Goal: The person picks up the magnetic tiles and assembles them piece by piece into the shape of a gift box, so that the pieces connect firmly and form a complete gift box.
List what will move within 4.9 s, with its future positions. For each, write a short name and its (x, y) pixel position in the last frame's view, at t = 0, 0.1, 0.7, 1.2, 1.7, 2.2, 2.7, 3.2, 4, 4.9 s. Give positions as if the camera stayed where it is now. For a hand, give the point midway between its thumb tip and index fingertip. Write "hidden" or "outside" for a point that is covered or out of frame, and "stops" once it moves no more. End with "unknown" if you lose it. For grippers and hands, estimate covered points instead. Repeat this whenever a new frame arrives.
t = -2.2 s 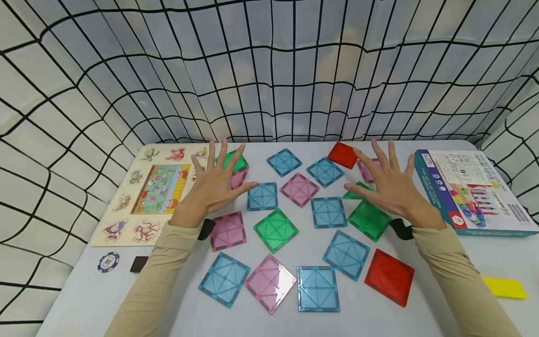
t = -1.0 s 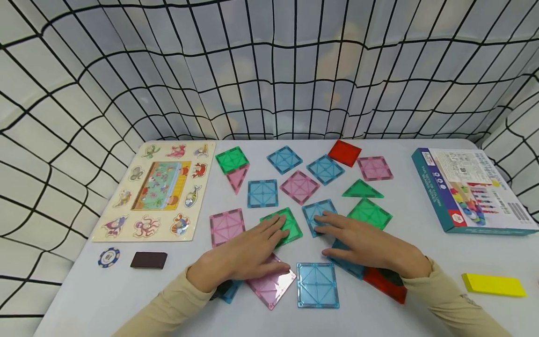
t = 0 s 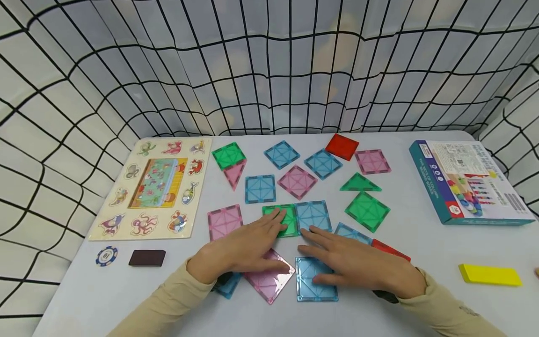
pink square magnetic tile: (269, 274) (270, 275) (270, 259) (278, 256) (279, 256) (280, 255) stops
blue square magnetic tile: (317, 279) (316, 278) (312, 256) (313, 253) (315, 252) (316, 252) (315, 252) (316, 252) (319, 252) (311, 255)
blue square magnetic tile: (351, 238) (353, 237) (357, 231) (357, 231) (357, 231) (357, 231) (357, 231) (357, 231) (357, 236) (349, 256)
green square magnetic tile: (367, 211) (367, 211) (367, 211) (367, 211) (367, 211) (367, 211) (367, 211) (367, 211) (372, 208) (344, 219)
red square magnetic tile: (390, 252) (390, 251) (390, 250) (392, 251) (392, 251) (392, 251) (392, 251) (392, 251) (389, 269) (384, 259)
left hand: (279, 245) (276, 249) (276, 248) (273, 251) (268, 251) (269, 251) (269, 252) (270, 252) (294, 247) (291, 248)
right hand: (294, 264) (294, 270) (293, 257) (297, 253) (298, 252) (297, 251) (294, 251) (295, 251) (341, 230) (340, 253)

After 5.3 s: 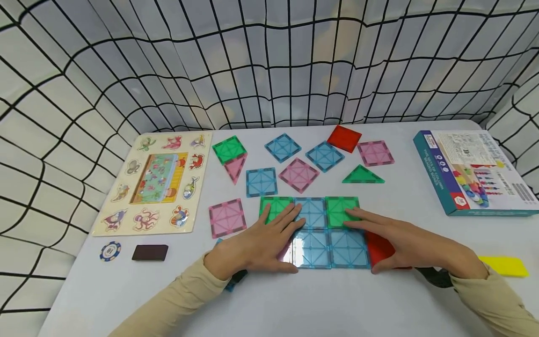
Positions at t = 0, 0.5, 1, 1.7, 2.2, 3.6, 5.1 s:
pink square magnetic tile: (298, 175) (298, 175) (298, 175) (292, 175) (346, 186) (371, 222) (371, 222)
blue square magnetic tile: (324, 156) (324, 156) (324, 156) (324, 156) (324, 156) (323, 158) (304, 185)
right hand: (344, 246) (365, 248) (340, 219) (279, 175) (326, 190) (321, 178) (297, 199)

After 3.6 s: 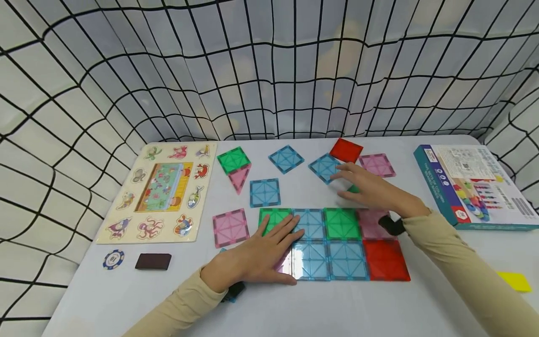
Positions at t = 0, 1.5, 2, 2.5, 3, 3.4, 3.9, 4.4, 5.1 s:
blue square magnetic tile: (327, 168) (308, 195) (311, 194) (313, 196) (314, 194) (314, 186) (336, 192) (343, 197) (339, 196)
blue square magnetic tile: (264, 193) (266, 190) (268, 191) (281, 192) (281, 192) (281, 192) (281, 192) (281, 192) (273, 196)
green triangular magnetic tile: (355, 189) (355, 189) (355, 189) (355, 189) (355, 189) (368, 185) stops
left hand: (291, 253) (268, 216) (270, 217) (294, 235) unknown
right hand: (324, 188) (300, 208) (307, 208) (302, 211) (305, 207) (305, 201) (327, 206) (335, 213) (273, 203)

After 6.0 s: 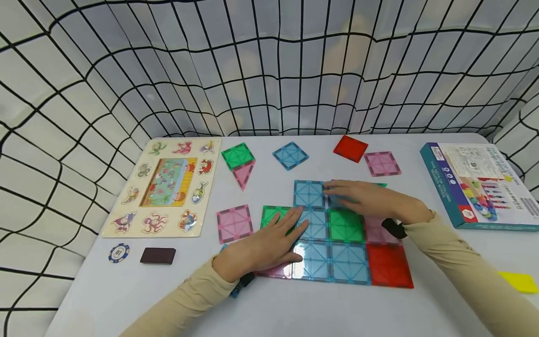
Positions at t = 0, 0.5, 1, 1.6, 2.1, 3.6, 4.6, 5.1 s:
green triangular magnetic tile: (378, 185) (368, 195) (369, 194) (381, 196) (413, 202) stops
pink square magnetic tile: (235, 224) (235, 224) (235, 224) (235, 224) (235, 224) (235, 214) (314, 290) (314, 289)
blue square magnetic tile: (236, 290) (236, 290) (236, 290) (236, 290) (236, 290) (236, 290) (236, 290) (232, 275)
left hand: (294, 240) (295, 235) (297, 223) unknown
right hand: (320, 199) (352, 199) (349, 198) (366, 196) (398, 193) unknown

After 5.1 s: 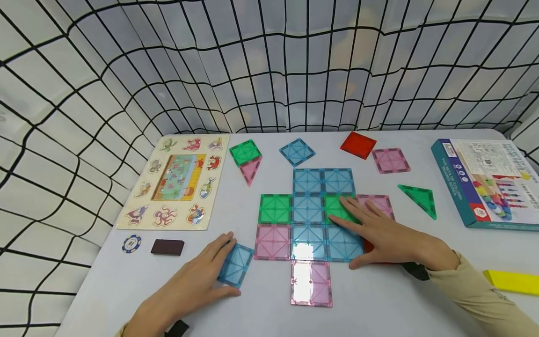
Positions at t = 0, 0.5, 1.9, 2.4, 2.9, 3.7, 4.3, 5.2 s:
green square magnetic tile: (275, 209) (275, 209) (275, 209) (275, 209) (276, 207) (287, 200) (288, 199) (290, 197)
pink square magnetic tile: (273, 242) (273, 242) (273, 242) (273, 242) (274, 239) (286, 234) (286, 235) (289, 232)
red square magnetic tile: (368, 246) (368, 246) (368, 246) (368, 246) (368, 246) (368, 246) (368, 246) (381, 244)
pink square magnetic tile: (311, 284) (311, 284) (311, 284) (311, 284) (311, 284) (311, 284) (310, 272) (309, 256)
blue square magnetic tile: (232, 265) (231, 271) (353, 283) (351, 287) (351, 287) (351, 287) (343, 275) (352, 256)
left hand: (231, 263) (231, 271) (327, 261) (247, 217) (248, 212) (268, 207) (276, 208) (279, 204)

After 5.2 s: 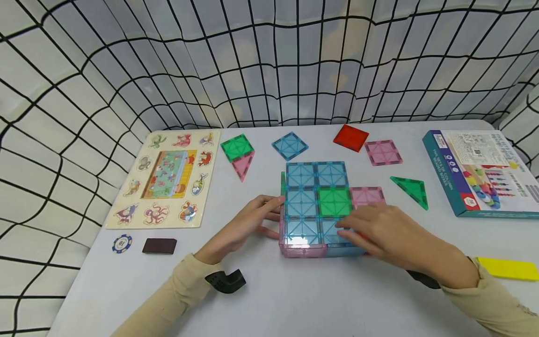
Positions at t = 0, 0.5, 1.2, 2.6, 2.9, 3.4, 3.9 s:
red square magnetic tile: (377, 236) (377, 236) (364, 226) stops
pink square magnetic tile: (368, 198) (368, 202) (356, 193) stops
left hand: (272, 200) (273, 197) (272, 198) (269, 166) (272, 171) stops
right hand: (329, 231) (371, 203) (361, 192) (346, 157) (342, 166) (340, 169) (338, 170)

